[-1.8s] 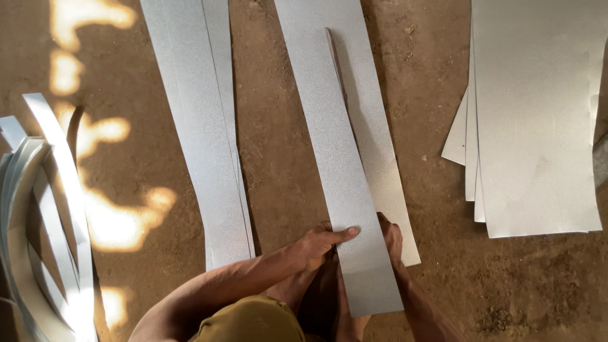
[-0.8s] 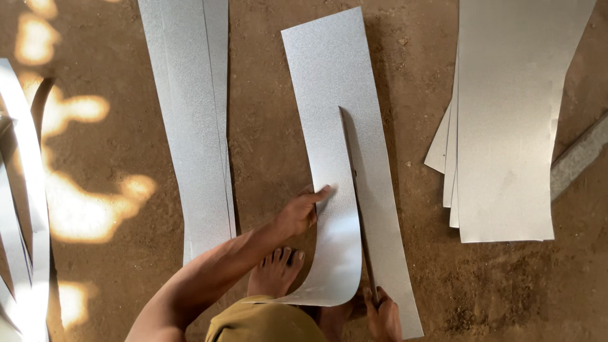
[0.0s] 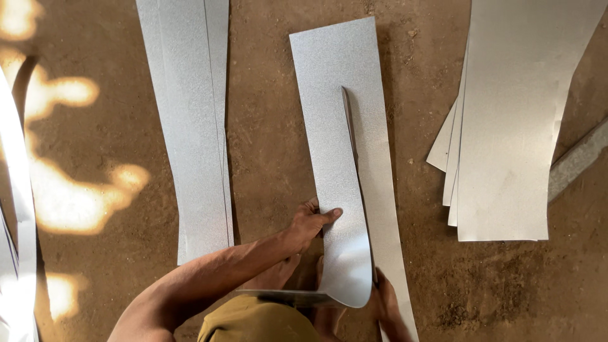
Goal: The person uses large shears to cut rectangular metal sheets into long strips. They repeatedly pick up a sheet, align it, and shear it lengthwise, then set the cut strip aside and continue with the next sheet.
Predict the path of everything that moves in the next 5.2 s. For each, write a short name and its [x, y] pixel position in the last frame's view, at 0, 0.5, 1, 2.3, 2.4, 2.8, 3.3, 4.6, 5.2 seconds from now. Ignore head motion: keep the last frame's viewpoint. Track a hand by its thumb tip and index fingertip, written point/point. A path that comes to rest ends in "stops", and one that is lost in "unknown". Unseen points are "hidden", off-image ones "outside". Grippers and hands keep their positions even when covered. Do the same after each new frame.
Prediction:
large metal shears: [360, 181] [356, 159] [353, 141] [425, 198] [440, 210] [440, 210] [440, 210] [378, 205] [378, 251]
narrow metal sheet: [351, 181] [351, 182] [347, 187] [415, 170] [347, 113] [275, 105] stops
wide metal sheet: [518, 105] [518, 105] [518, 105] [518, 105] [518, 105] [518, 105] [597, 119] [369, 63] [367, 106]
left hand: [341, 216]/[338, 215] [342, 223]/[341, 218] [339, 232]/[338, 226] [341, 249]/[341, 226] [297, 194]/[290, 189] [299, 212]/[312, 223] [352, 200]/[348, 200] [321, 155]/[319, 153] [328, 171]/[321, 165]
right hand: [365, 274]/[360, 281] [361, 252]/[358, 260] [360, 225]/[358, 233] [378, 219]/[378, 215] [388, 197]/[390, 182] [479, 234]/[486, 245] [439, 233]/[432, 232] [351, 282]/[369, 272] [323, 279]/[326, 267]

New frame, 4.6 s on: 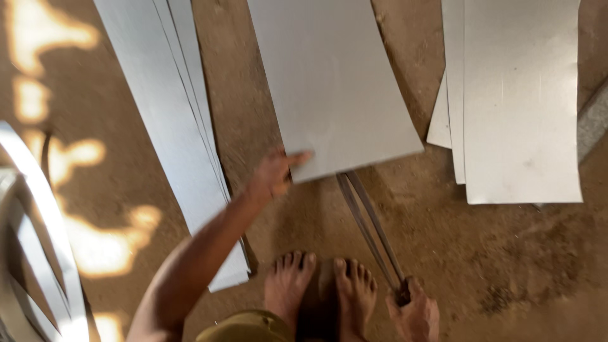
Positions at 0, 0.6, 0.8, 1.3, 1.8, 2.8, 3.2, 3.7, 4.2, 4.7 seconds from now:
large metal shears: [359, 198] [372, 246] [367, 239] [364, 242] [363, 244] [366, 237] [365, 226] [367, 228] [361, 214] [356, 186]
wide metal sheet: [323, 57] [336, 99] [336, 105] [338, 121] [332, 105] [331, 116] [335, 121] [332, 117] [330, 125] [337, 127]
left hand: [311, 158]/[312, 156] [325, 172]/[318, 168] [326, 180]/[325, 174] [325, 182]/[325, 180] [323, 177]/[325, 177] [332, 217]/[330, 219] [342, 243]/[343, 243] [326, 197]/[326, 200] [336, 225]/[332, 234] [330, 217]/[331, 222]
right hand: [376, 282]/[394, 268] [347, 283]/[349, 270] [343, 289]/[344, 267] [346, 314]/[355, 298] outside [365, 321]/[367, 301] [345, 293]/[341, 275] [376, 324]/[380, 321] [390, 323]/[397, 332] [384, 302]/[381, 293]

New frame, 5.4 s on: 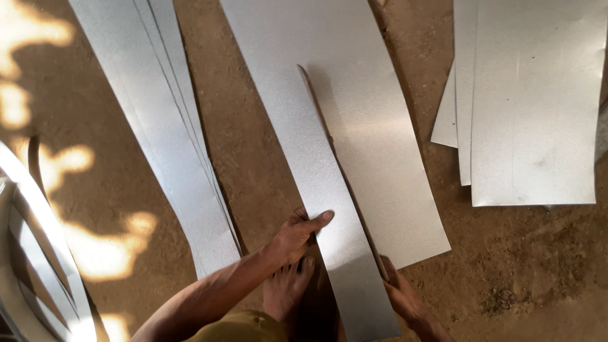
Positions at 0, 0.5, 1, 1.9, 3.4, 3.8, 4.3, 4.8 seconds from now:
large metal shears: [340, 163] [330, 133] [326, 125] [367, 186] [342, 145] [334, 130] [329, 180] [329, 180]
wide metal sheet: [333, 119] [335, 110] [330, 99] [366, 149] [366, 160] [393, 167] [393, 167] [392, 158]
long metal strip: hidden hidden hidden hidden hidden [322, 189] [171, 120] [163, 134]
left hand: [330, 214]/[311, 227] [328, 208]/[321, 218] [327, 205]/[331, 207] [326, 186]/[336, 187] [337, 224]/[340, 216] [331, 219]/[330, 215] [181, 117]/[171, 117] [304, 228]/[302, 213]
right hand: [370, 265]/[371, 252] [369, 233]/[370, 218] [365, 218]/[365, 223] [395, 276]/[398, 282] [376, 230]/[376, 236] [361, 214]/[369, 219] [377, 254]/[392, 238] [462, 222]/[471, 220]

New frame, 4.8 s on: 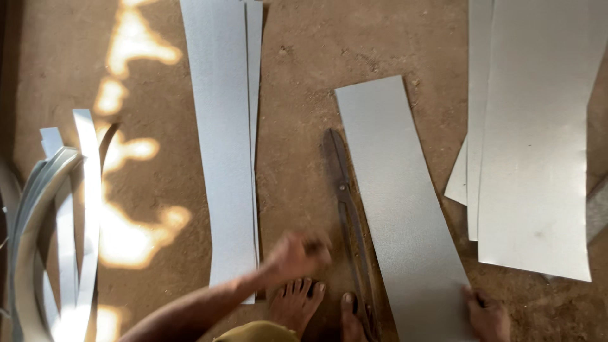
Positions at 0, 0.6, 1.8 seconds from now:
large metal shears: [349, 219] [349, 219] [375, 275]
wide metal sheet: [404, 214] [342, 113] [357, 128]
left hand: [323, 253]/[322, 239] [326, 218]/[334, 218] [353, 207]/[353, 207]
right hand: [465, 287]/[473, 289] [431, 259]/[423, 265] outside

